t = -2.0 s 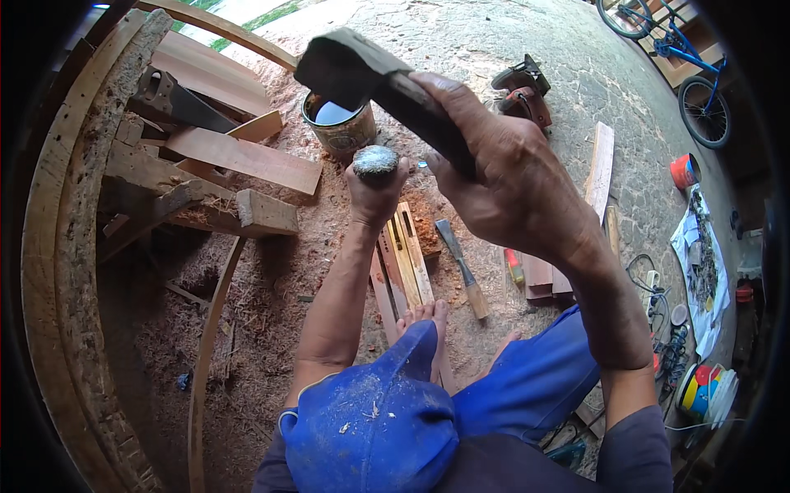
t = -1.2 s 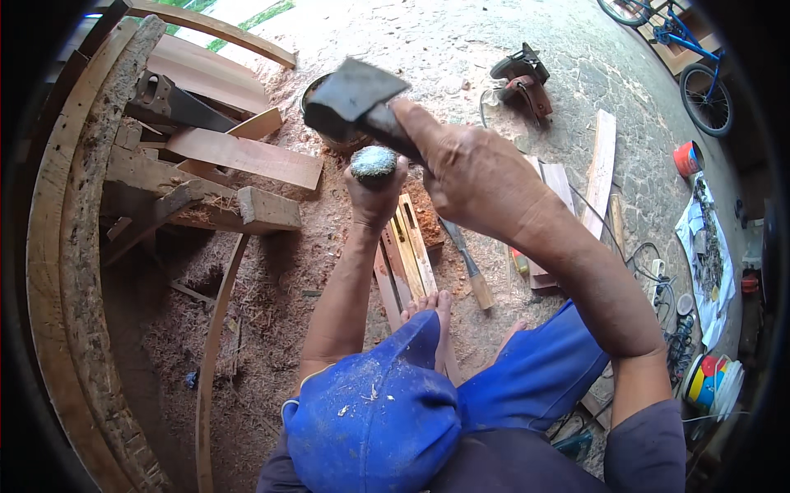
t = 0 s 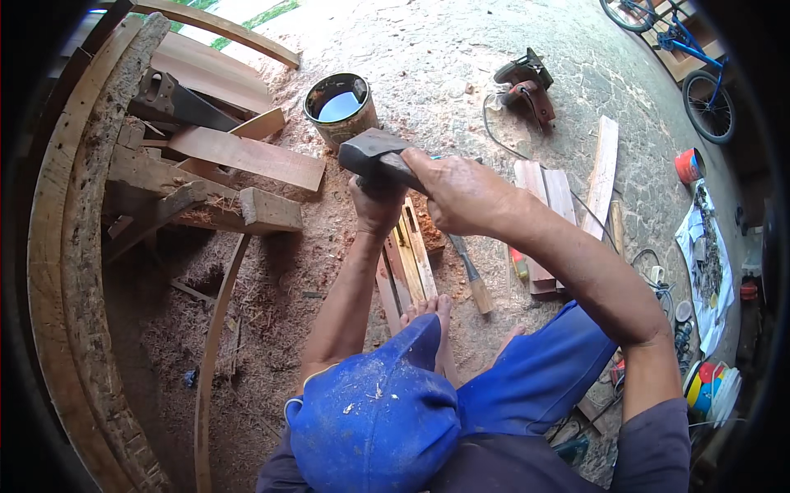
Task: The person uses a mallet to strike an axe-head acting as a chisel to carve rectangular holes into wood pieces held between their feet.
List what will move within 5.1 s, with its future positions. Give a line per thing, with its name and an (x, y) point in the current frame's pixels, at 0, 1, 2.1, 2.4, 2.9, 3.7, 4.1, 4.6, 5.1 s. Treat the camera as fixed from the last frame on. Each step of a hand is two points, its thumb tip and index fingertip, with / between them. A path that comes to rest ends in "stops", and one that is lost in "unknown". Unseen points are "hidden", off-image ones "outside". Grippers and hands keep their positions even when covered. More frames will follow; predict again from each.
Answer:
hatchet with wooden handle: (397, 168) (413, 8) (490, 264) (485, 262) (492, 266) (483, 269) (482, 269) (485, 259) (484, 250)
long chisel with frayed handle end: (379, 189) (372, 160) (401, 202) (384, 166) (374, 160) (366, 166) (367, 165) (374, 169) (376, 172)
left hand: (414, 178)/(404, 164) (394, 150)/(391, 147) (410, 155)/(405, 155) (396, 130)/(397, 136) (407, 168)/(387, 165) (397, 149)/(393, 168) (404, 153)/(396, 164) (398, 155)/(394, 169) (406, 162)/(398, 173)
right hand: (450, 186)/(429, 157) (412, 89)/(398, 43) (482, 291)/(489, 248) (474, 288)/(482, 248) (480, 292)/(489, 253) (472, 298)/(481, 252) (472, 297)/(480, 253) (471, 288)/(480, 248) (468, 280)/(475, 238)

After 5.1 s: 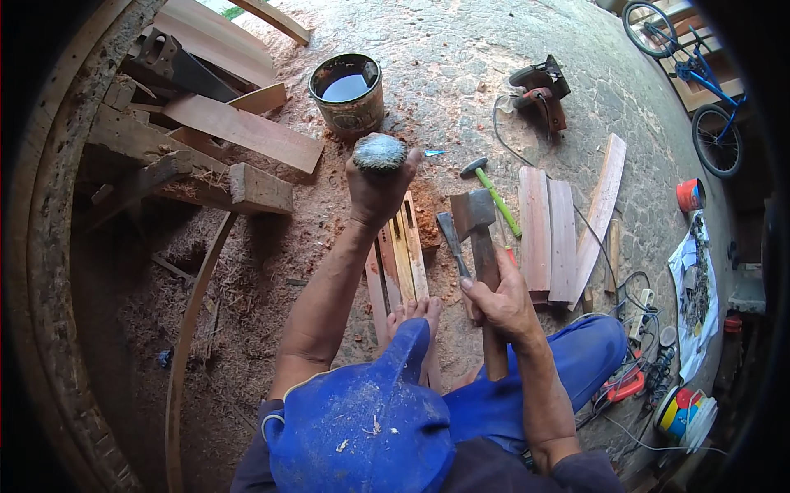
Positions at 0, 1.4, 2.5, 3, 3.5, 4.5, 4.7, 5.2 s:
hatchet with wooden handle: (485, 253) (451, 82) (431, 65) (429, 173) (422, 201) outside (409, 171) (391, 151)
long chisel with frayed handle end: (379, 158) (382, 160) (370, 149) (381, 184) (393, 222) (371, 145) (383, 190) (372, 174)
left hand: (412, 151)/(403, 161) (415, 153)/(408, 151) (404, 141)/(399, 142) (420, 159)/(414, 149) (426, 179)/(413, 159) (406, 145)/(400, 147) (412, 152)/(405, 140) (410, 153)/(404, 149)
right hand: (465, 282)/(476, 239) (475, 164)/(479, 67) (475, 158)/(460, 67) (470, 221)/(462, 157) (461, 232)/(441, 174) (450, 85)/(435, 43) (451, 197)/(434, 162) (451, 181)/(431, 145)

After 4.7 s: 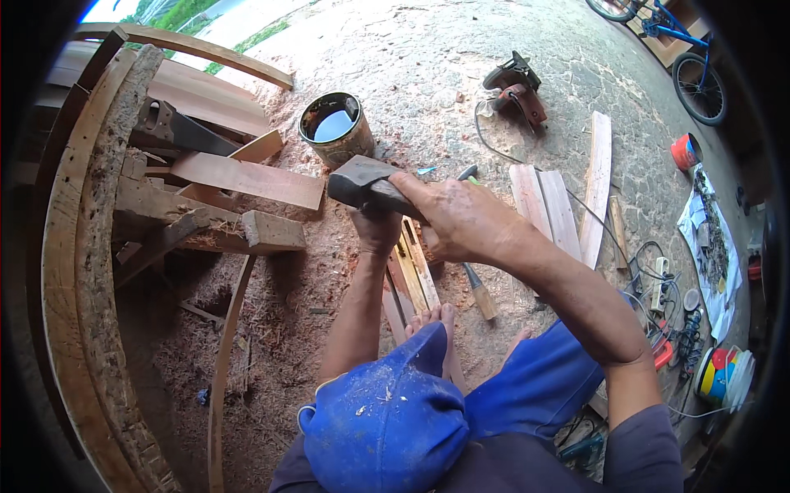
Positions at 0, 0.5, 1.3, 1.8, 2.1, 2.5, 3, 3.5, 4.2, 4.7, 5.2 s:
hatchet with wooden handle: (389, 195) (370, 181) (490, 228) (503, 259) (493, 262) (493, 265) (490, 256) (466, 197) (420, 236) (690, 202) (483, 276)
long chisel with frayed handle end: (375, 214) (364, 202) (373, 174) (374, 196) (337, 202) (354, 217) (396, 200) (376, 214) (390, 242) (397, 232) (393, 216)
left hand: (394, 176)/(386, 166) (393, 176)/(388, 174) (387, 153)/(386, 159) (397, 207)/(379, 198) (360, 197)/(349, 198) (386, 198)/(376, 208) (421, 194)/(410, 201) (411, 206)/(401, 204) (418, 222)/(413, 211) (427, 224)/(415, 222) (411, 193)/(400, 205)
right hand: (430, 210)/(409, 182) (426, 196)/(403, 168) (480, 262)/(478, 211) (485, 285)/(491, 250) (479, 289)/(484, 247) (480, 294)/(486, 252) (476, 288)/(482, 242) (462, 257)/(463, 167) (458, 271)/(435, 218) (558, 225)/(614, 141) (469, 301)/(476, 260)

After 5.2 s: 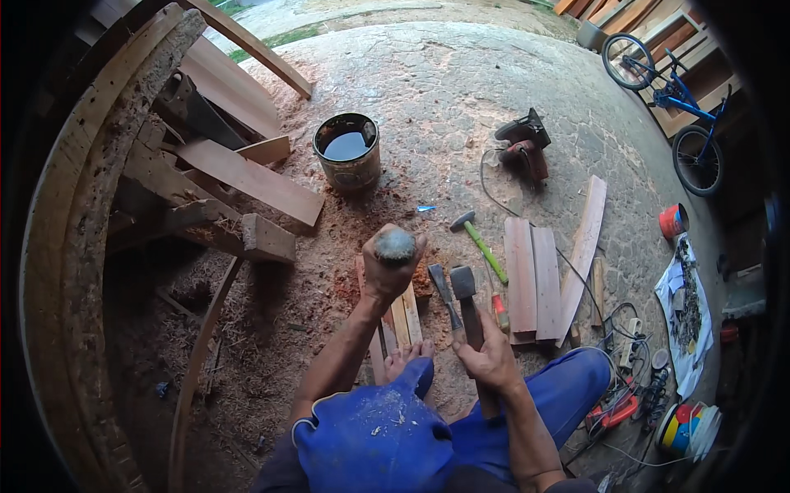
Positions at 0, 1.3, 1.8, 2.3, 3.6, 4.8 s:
hatchet with wooden handle: (472, 320) (472, 309) (472, 302) (454, 247) (407, 96) (411, 97)
long chisel with frayed handle end: (395, 250) (377, 214) (365, 221) (371, 225) (369, 209) (369, 210)
left hand: (417, 231)/(404, 241) (411, 205)/(398, 209) (401, 215)/(388, 221) (408, 220)/(402, 213) (399, 207)/(392, 201) (401, 200)/(394, 198)
right hand: (455, 342)/(466, 304) (456, 327)/(462, 315) (455, 330)/(464, 294) (468, 285)/(472, 219) (436, 197)/(431, 107) (458, 192)/(452, 101)

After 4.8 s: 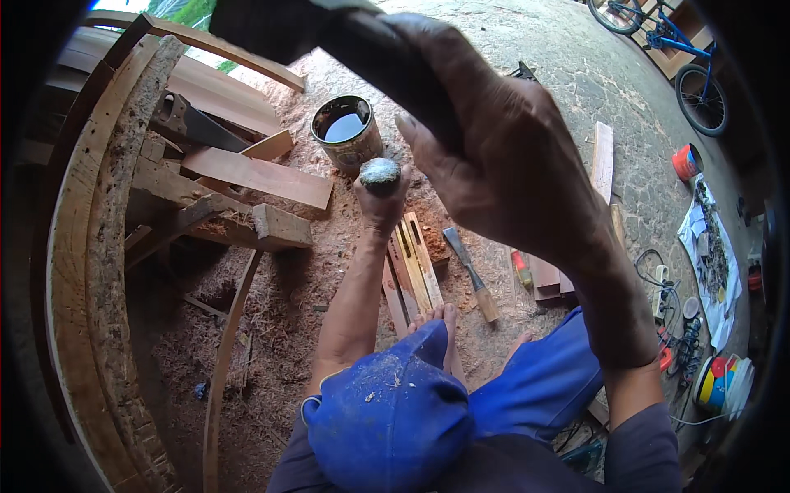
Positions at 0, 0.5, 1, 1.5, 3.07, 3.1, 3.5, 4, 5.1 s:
hatchet with wooden handle: (370, 55) (401, 180) (417, 224) (416, 201) (497, 259) (500, 261) (495, 261) (506, 260) (500, 270)
long chisel with frayed handle end: (380, 177) (390, 208) (400, 242) (397, 223) (402, 207) (403, 216) (390, 179) (377, 247) (383, 176)
left hand: (409, 164)/(403, 164) (404, 176)/(404, 173) (419, 198)/(412, 186) (414, 193)/(407, 178) (421, 188)/(417, 188) (418, 180)/(414, 180) (398, 151)/(397, 157) (431, 258)/(416, 223) (414, 162)/(407, 177)
right hand: (437, 132)/(406, 49) (449, 218)/(425, 160) (458, 243)/(437, 206) (452, 229)/(435, 193) (485, 283)/(492, 242) (487, 286)/(494, 248) (482, 286)/(489, 251) (489, 282)/(497, 254) (485, 293)/(491, 260)

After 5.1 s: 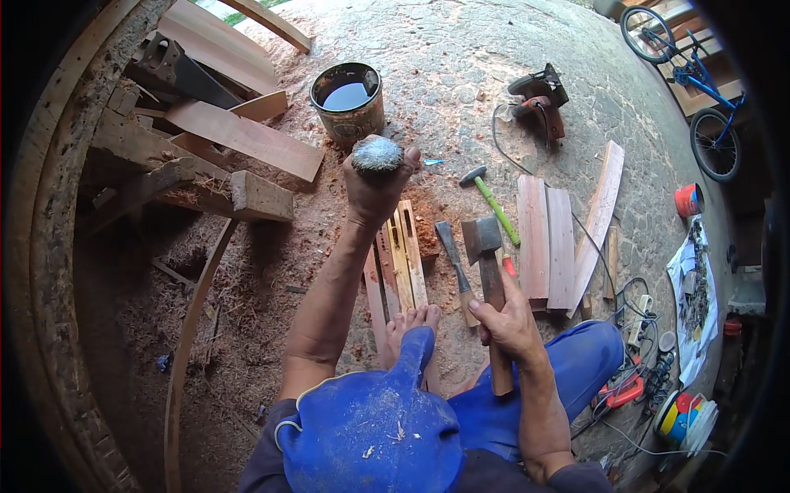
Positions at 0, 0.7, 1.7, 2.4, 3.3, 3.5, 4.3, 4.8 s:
hatchet with wooden handle: (491, 281) (497, 274) (406, 193) (412, 183) (418, 169) outside (419, 204) (440, 12)
long chisel with frayed handle end: (378, 160) (375, 163) (371, 206) (380, 200) (361, 171) (372, 175) (386, 218) (371, 183)
left hand: (416, 148)/(405, 164) (409, 155)/(397, 164) (406, 173)/(399, 158) (417, 168)/(408, 159) (395, 150)/(394, 150) (405, 169)/(396, 167) (425, 197)/(415, 176) (405, 182)/(392, 170)
right hand: (473, 304)/(483, 268) (477, 299)/(487, 264) (445, 225)/(431, 178) (455, 219)/(443, 171) (456, 220)/(444, 146) (459, 144)/(512, 3) (460, 251)/(446, 196) (458, 163)/(465, 81)

